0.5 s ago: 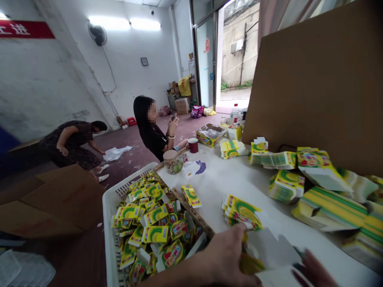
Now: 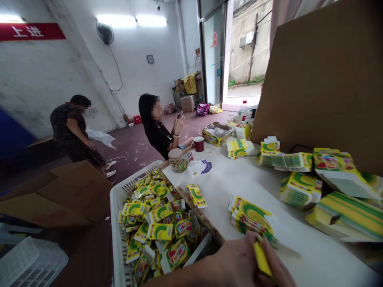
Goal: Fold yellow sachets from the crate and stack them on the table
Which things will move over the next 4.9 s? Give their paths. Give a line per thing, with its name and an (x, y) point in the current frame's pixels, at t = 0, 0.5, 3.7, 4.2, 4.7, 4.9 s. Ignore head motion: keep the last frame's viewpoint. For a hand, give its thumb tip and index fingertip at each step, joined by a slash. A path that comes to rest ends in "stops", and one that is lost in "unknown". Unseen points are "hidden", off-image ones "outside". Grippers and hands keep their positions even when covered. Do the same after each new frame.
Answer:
yellow-green paper sachet: (262, 259) (264, 271) hidden hidden hidden hidden
yellow-green paper sachet: hidden hidden (274, 263) (262, 263) (251, 263) (252, 258)
left hand: outside/(266, 268) outside/(256, 249) (253, 265)/(255, 242) unknown

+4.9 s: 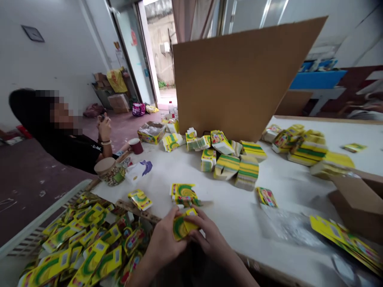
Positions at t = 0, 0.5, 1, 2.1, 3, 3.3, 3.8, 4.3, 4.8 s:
yellow-green paper sachet: (185, 224) (188, 222) (122, 240) (126, 253) stops
yellow-green paper sachet: (183, 191) (183, 191) (183, 190) (178, 216) (187, 226) (186, 223) (185, 222) (188, 217) (184, 218)
left hand: (186, 237)/(183, 209) (187, 232)/(184, 209) (135, 238)/(127, 228) (171, 209)/(174, 209) (190, 242)/(186, 218) (184, 236)/(181, 215) (187, 235)/(183, 212) (189, 230)/(179, 205) (180, 210)/(175, 205)
right hand: (192, 232)/(185, 221) (193, 230)/(190, 222) (194, 197)/(192, 189) (188, 220)/(185, 218) (190, 227)/(185, 207) (193, 228)/(187, 213) (195, 230)/(188, 224) (196, 228)/(190, 221) (197, 233)/(189, 224)

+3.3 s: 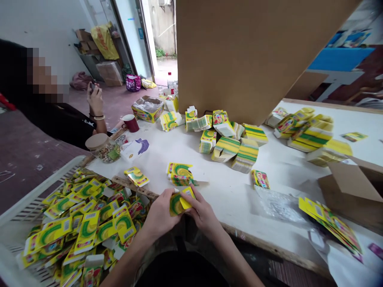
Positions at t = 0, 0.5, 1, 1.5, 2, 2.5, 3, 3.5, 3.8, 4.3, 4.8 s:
yellow-green paper sachet: (182, 201) (181, 200) (185, 196) (180, 197) (183, 190) (188, 196) (175, 195) (135, 205) (107, 212) stops
yellow-green paper sachet: (180, 171) (180, 171) (180, 171) (180, 171) (180, 171) (180, 171) (180, 171) (182, 169) (167, 192) (176, 191) (188, 193)
left hand: (179, 211)/(177, 194) (182, 211)/(179, 190) (184, 207)/(175, 184) (177, 189)/(171, 184) (177, 186)/(179, 184) (185, 197)/(187, 196) (168, 197)/(167, 194) unknown
right hand: (189, 205)/(183, 191) (190, 207)/(183, 201) (191, 205)/(186, 199) (192, 209)/(185, 201) (192, 203)/(188, 195) (202, 185)/(199, 185) (188, 186)/(183, 179) (190, 179)/(191, 175) (177, 205)/(183, 203) (185, 196)/(188, 198) (193, 199)/(202, 176)

